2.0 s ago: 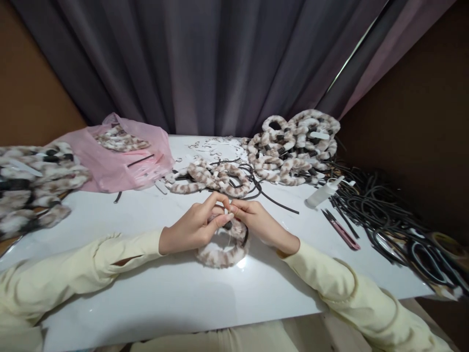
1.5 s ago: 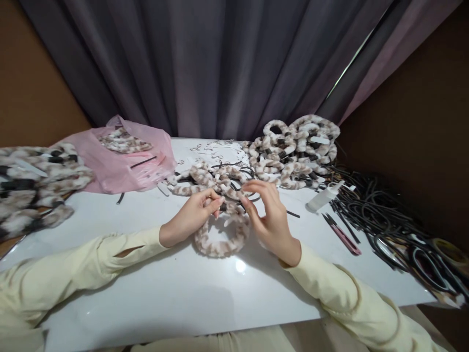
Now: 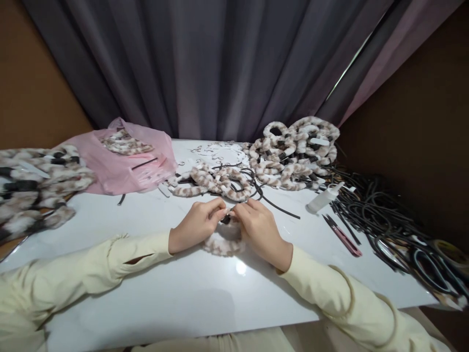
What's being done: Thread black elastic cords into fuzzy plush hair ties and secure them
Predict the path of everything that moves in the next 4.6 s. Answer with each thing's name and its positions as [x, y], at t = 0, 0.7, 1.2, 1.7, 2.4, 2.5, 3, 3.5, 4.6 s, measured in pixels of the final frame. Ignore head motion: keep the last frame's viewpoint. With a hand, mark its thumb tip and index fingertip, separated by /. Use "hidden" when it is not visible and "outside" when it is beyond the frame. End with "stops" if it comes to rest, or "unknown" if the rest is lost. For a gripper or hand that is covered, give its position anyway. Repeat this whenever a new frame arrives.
white and brown plush hair tie: [224, 237] [225, 246] [227, 236] [220, 212] [219, 209] [219, 211] [224, 215] [227, 215] [231, 232]
black elastic cord: [226, 218] [227, 222] [230, 209] [220, 200] [219, 198] [219, 199] [225, 210] [222, 224] [231, 229]
right hand: [238, 212]/[236, 223] [229, 210]/[238, 221] [238, 200]/[236, 206] [228, 220]/[220, 219] [228, 215]/[218, 209] [224, 216]/[218, 216] [223, 218]/[228, 238] [232, 238]/[231, 248] [236, 213]/[239, 222]

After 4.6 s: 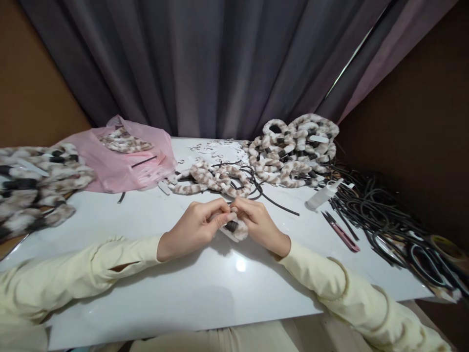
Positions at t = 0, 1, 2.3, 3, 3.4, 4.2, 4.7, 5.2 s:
white and brown plush hair tie: [232, 228] [223, 215] [216, 213] [231, 225] [211, 212] [211, 212] [221, 205] [226, 214]
black elastic cord: [232, 225] [230, 211] [225, 205] [232, 223] [221, 202] [220, 199] [224, 204] [226, 209]
left hand: [232, 213]/[226, 222] [231, 205]/[222, 209] [224, 199]/[218, 203] [232, 215]/[228, 218] [221, 199]/[215, 204] [220, 193]/[213, 203] [223, 198]/[221, 199] [223, 201]/[223, 210]
right hand: [236, 209]/[239, 219] [239, 198]/[244, 206] [239, 199]/[233, 190] [227, 212]/[224, 214] [235, 219]/[219, 211] [217, 211]/[214, 214] [235, 216]/[223, 220] [238, 202]/[230, 210]

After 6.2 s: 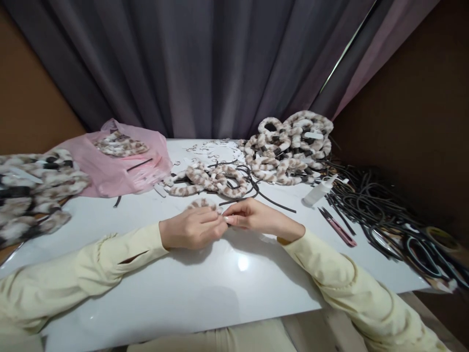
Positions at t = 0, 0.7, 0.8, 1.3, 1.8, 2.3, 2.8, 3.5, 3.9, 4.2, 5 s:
white and brown plush hair tie: [205, 209] [218, 210] [218, 210] [221, 204] [219, 204] [210, 204] [209, 203] [214, 204] stops
left hand: [221, 227]/[228, 230] [231, 206]/[226, 225] [232, 209]/[230, 225] [231, 215]/[230, 219] [229, 220]/[222, 223] [226, 226]/[224, 224] [226, 228]/[224, 225] [229, 227]/[224, 200] [223, 221]/[225, 206] [216, 220]/[222, 211] [217, 219]/[222, 218]
right hand: [224, 219]/[221, 226] [233, 217]/[223, 210] [233, 217]/[224, 211] [232, 222]/[220, 208] [232, 222]/[220, 209] [233, 224]/[224, 218] [234, 222]/[225, 217] [230, 214]/[226, 207] [236, 215]/[222, 204] [234, 216]/[228, 217] [231, 216]/[229, 215]

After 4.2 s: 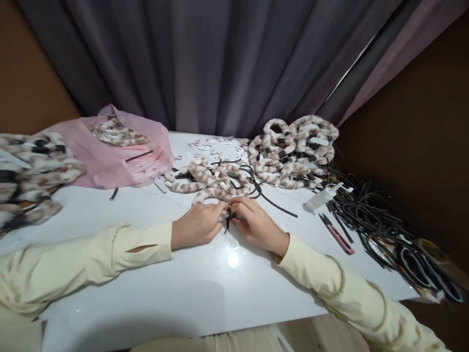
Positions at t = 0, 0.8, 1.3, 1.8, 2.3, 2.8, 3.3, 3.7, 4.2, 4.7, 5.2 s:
white and brown plush hair tie: [215, 202] [216, 201] [213, 202] [213, 201] [215, 202] [215, 204] [219, 207] [219, 206] [232, 202] [217, 239] [216, 238]
black elastic cord: [228, 221] [236, 217] [234, 215] [235, 209] [252, 213] [233, 238] [252, 207] [322, 206] [279, 176] [237, 210] [246, 205]
left hand: [218, 220]/[225, 212] [220, 219]/[224, 218] [221, 219]/[223, 215] [221, 218]/[222, 215] [219, 219]/[229, 207] [222, 219]/[227, 210] [221, 220]/[230, 208] [236, 225]/[237, 218] [250, 189]/[242, 203] [239, 212]/[240, 228] [240, 215]/[234, 233]
right hand: [237, 218]/[232, 218] [234, 217]/[232, 216] [242, 217]/[233, 213] [241, 216]/[239, 214] [254, 213]/[261, 225] [246, 223]/[235, 223] [261, 198]/[266, 205] [316, 152]/[306, 123] [284, 169]/[270, 161] [242, 219]/[239, 219] [238, 215]/[240, 216]

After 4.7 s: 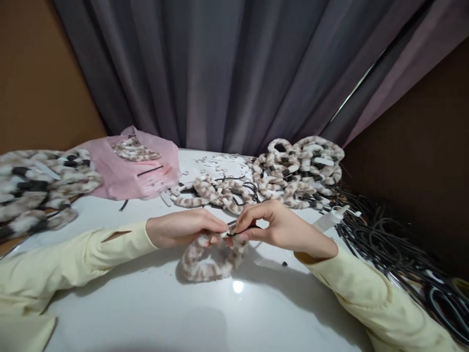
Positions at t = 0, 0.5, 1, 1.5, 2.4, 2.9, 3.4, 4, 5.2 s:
white and brown plush hair tie: [213, 257] [211, 256] [215, 253] [225, 251] [207, 248] [206, 240] [213, 232] [214, 230] [223, 243]
black elastic cord: [234, 229] [243, 224] [244, 223] [231, 229] [224, 224] [216, 231] [224, 224] [221, 224] [230, 232]
left hand: [236, 230]/[236, 247] [236, 234]/[231, 252] [233, 237]/[237, 235] [224, 237]/[231, 204] [227, 227]/[220, 227] [217, 221]/[216, 217] [217, 217]/[216, 213] [225, 215]/[220, 212] [224, 228]/[220, 233]
right hand: [238, 238]/[235, 238] [235, 233]/[237, 235] [237, 230]/[236, 232] [239, 220]/[228, 226] [240, 219]/[227, 211] [232, 235]/[224, 221] [226, 228]/[222, 216] [222, 223]/[222, 223] [233, 222]/[240, 236]

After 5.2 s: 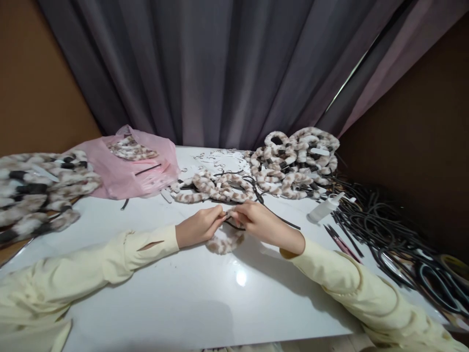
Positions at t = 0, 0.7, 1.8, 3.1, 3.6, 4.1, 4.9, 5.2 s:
white and brown plush hair tie: [225, 235] [231, 244] [226, 242] [223, 229] [216, 223] [226, 213] [222, 217] [222, 218]
black elastic cord: [232, 224] [230, 227] [225, 213] [215, 196] [216, 197] [220, 225] [218, 235] [218, 231]
left hand: [225, 220]/[222, 225] [224, 235]/[239, 233] [222, 232]/[232, 234] [225, 216]/[227, 221] [223, 202]/[218, 214] [224, 212]/[224, 218] [223, 210]/[227, 208] [221, 209]/[223, 213]
right hand: [234, 214]/[241, 227] [228, 210]/[231, 218] [236, 231]/[236, 236] [235, 222]/[229, 222] [233, 220]/[225, 218] [219, 222]/[231, 230] [220, 220]/[231, 230] [220, 220]/[227, 227]

